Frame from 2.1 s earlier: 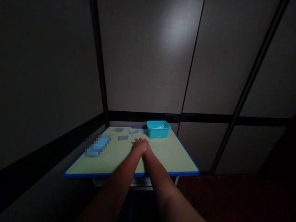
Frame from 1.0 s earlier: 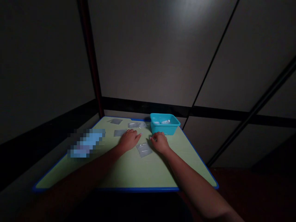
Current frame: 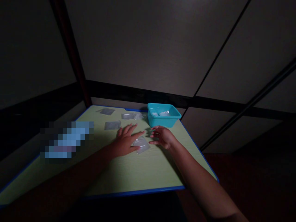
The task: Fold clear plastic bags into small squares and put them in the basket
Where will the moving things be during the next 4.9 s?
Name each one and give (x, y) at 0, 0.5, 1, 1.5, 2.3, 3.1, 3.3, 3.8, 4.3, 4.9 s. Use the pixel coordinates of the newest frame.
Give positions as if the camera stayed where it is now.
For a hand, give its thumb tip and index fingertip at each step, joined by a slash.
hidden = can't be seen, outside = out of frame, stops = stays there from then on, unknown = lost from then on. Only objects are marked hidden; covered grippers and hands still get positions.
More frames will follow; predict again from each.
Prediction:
folded clear plastic square: (141, 144) (141, 145) (141, 145) (142, 146) (142, 141) (141, 134) (139, 132) (138, 130) (141, 130) (142, 132)
right hand: (155, 130)/(152, 129) (152, 131)/(150, 131) (149, 133)/(148, 137) (144, 143)/(149, 146) (145, 142)/(148, 142) (144, 138)/(148, 135) (145, 142)/(149, 138) (146, 141)/(150, 130) (146, 134)/(149, 131) (146, 133)/(146, 136)

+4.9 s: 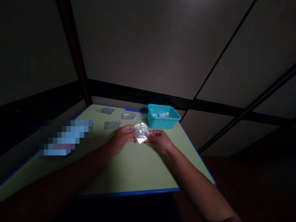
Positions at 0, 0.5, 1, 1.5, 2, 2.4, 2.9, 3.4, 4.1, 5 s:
folded clear plastic square: (142, 133) (141, 133) (141, 130) (142, 130) (143, 135) (152, 127) (168, 114) (165, 115) (162, 115) (162, 116)
left hand: (139, 131)/(136, 132) (140, 131)/(138, 131) (141, 136)/(138, 130) (140, 137)/(138, 132) (141, 139)/(139, 134) (140, 133)/(139, 134) (134, 125)/(138, 137) stops
right hand: (145, 134)/(146, 137) (144, 136)/(146, 136) (145, 134)/(147, 135) (148, 132)/(151, 128) (146, 132)/(148, 135) (155, 123)/(158, 126) (170, 111)/(170, 111) (169, 113)/(165, 108) (165, 117)/(163, 117) (159, 116)/(161, 116)

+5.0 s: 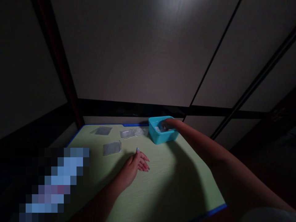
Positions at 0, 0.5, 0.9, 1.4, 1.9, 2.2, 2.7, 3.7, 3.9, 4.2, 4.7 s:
clear plastic glove-shaped bag: (138, 131) (138, 131) (138, 131) (129, 134) (130, 129) (140, 138) (150, 147) (138, 145) (137, 148) (137, 152) (137, 154)
left hand: (139, 148)/(148, 161) (141, 149)/(146, 160) (131, 148)/(126, 142) (136, 154)/(130, 149) (135, 155)/(130, 152) (137, 151)/(132, 151) (147, 155)/(144, 160) (133, 143)/(134, 142) unknown
right hand: (161, 128)/(162, 128) (159, 124)/(159, 122) (164, 119)/(165, 121) (128, 135)/(128, 129) (130, 130)/(132, 130) (140, 126)/(142, 129) (157, 137)/(158, 139) (145, 155)/(146, 139) (146, 155)/(147, 140) (143, 159)/(146, 159) (152, 147)/(155, 145)

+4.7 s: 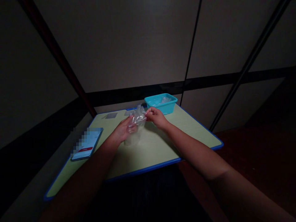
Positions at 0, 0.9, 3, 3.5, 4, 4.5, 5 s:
clear plastic glove-shaped bag: (136, 123) (139, 127) (146, 129) (139, 126) (140, 125) (142, 128) (140, 122)
left hand: (133, 114)/(135, 119) (134, 118)/(133, 119) (129, 114)/(133, 119) (127, 115)/(135, 118) (122, 110)/(128, 112) (124, 116)/(128, 116) (118, 115)/(125, 114)
right hand: (144, 113)/(147, 114) (142, 125)/(144, 122) (148, 116)/(149, 120) (144, 115)/(139, 111) (147, 111)/(148, 117) (151, 108)/(142, 118) (150, 108)/(150, 109)

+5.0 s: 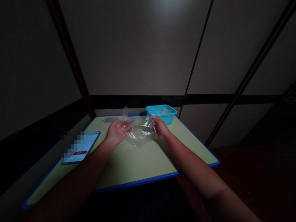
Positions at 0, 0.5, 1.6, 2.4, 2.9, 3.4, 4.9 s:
clear plastic glove-shaped bag: (140, 130) (138, 142) (138, 131) (137, 138) (140, 144) (139, 148) (140, 143)
left hand: (118, 120)/(126, 121) (131, 123)/(143, 136) (118, 116)/(131, 117) (135, 126)/(135, 126) (134, 125)/(132, 120) (139, 136)/(137, 136) (140, 145)/(140, 132)
right hand: (151, 117)/(151, 119) (143, 129)/(143, 128) (147, 131)/(150, 132) (150, 128)/(152, 132) (147, 128)/(142, 124) (147, 131)/(148, 131) (153, 132)/(154, 133)

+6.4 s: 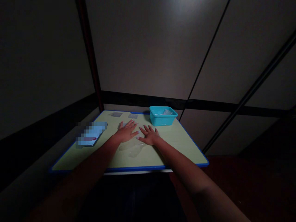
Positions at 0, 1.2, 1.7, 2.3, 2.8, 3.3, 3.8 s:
clear plastic glove-shaped bag: (137, 141) (143, 144) (138, 144) (145, 142) (141, 144) stops
left hand: (138, 133)/(138, 125) (140, 152)/(140, 140) (120, 149)/(117, 137) (138, 152)/(138, 140) (125, 149)/(123, 153) (130, 170)/(125, 168) (131, 171)/(126, 167)
right hand: (137, 138)/(140, 128) (154, 141)/(156, 133) (158, 141)/(162, 135) unknown

